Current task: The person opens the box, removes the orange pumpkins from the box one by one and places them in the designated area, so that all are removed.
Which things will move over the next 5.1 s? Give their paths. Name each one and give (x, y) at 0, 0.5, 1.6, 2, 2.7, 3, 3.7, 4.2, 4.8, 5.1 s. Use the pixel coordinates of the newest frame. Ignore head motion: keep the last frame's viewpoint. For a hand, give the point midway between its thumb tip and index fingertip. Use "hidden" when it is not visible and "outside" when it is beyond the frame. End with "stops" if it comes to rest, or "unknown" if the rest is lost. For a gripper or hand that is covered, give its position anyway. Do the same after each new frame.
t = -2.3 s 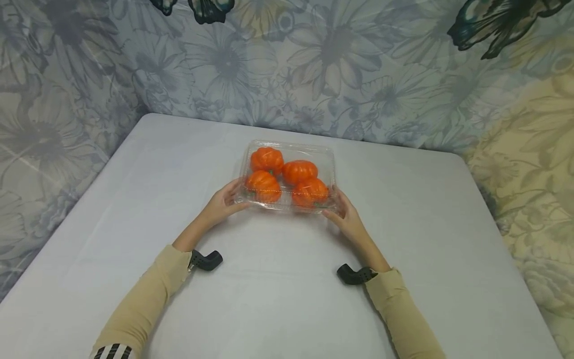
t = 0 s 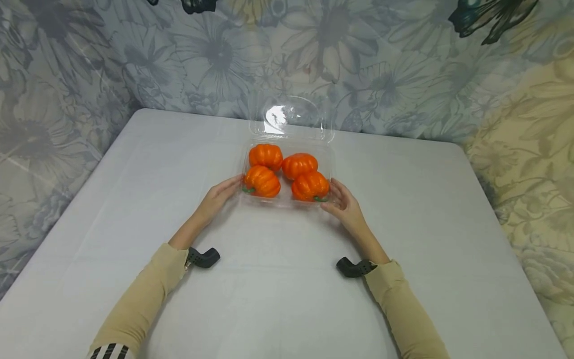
right hand: (335, 191) (334, 191) (349, 180) (340, 173) (326, 186) (320, 191) (321, 191) (324, 191) stops

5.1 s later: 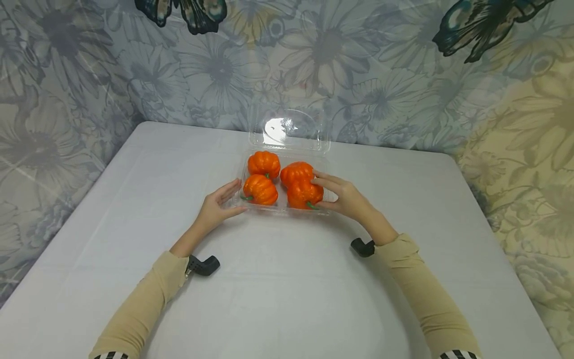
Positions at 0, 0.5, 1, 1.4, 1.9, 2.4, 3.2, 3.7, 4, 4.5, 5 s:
small orange pumpkin: (305, 194) (304, 193) (304, 193) (306, 192) (308, 190) (316, 188) (329, 183) (339, 179) (347, 176) (351, 175) (354, 177)
right hand: (321, 195) (320, 193) (321, 192) (324, 192) (326, 191) (335, 190) (348, 187) (359, 183) (366, 180) (370, 179) (374, 181)

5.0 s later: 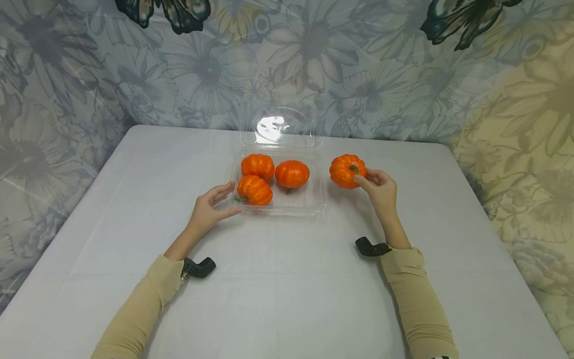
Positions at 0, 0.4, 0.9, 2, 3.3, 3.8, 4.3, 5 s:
right hand: (368, 175) (366, 175) (365, 177) (367, 173) (375, 165) (353, 168) (333, 179) (319, 179)

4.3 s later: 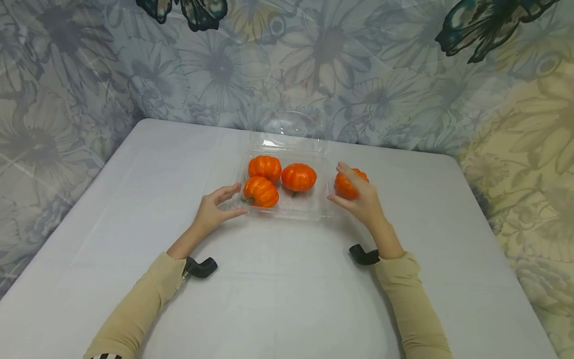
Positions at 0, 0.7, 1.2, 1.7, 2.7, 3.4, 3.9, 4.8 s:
right hand: (341, 184) (327, 182) (317, 180) (309, 185) (304, 186) (311, 180) stops

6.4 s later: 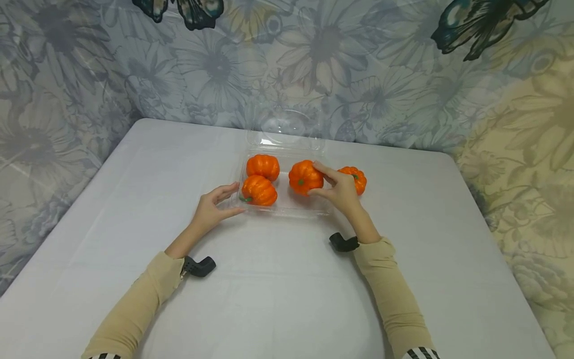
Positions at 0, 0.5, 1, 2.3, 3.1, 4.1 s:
small orange pumpkin: (306, 177) (306, 178) (306, 176) (319, 173) (330, 172) (354, 168)
right hand: (319, 179) (322, 175) (323, 174) (340, 170) (351, 168) (376, 165)

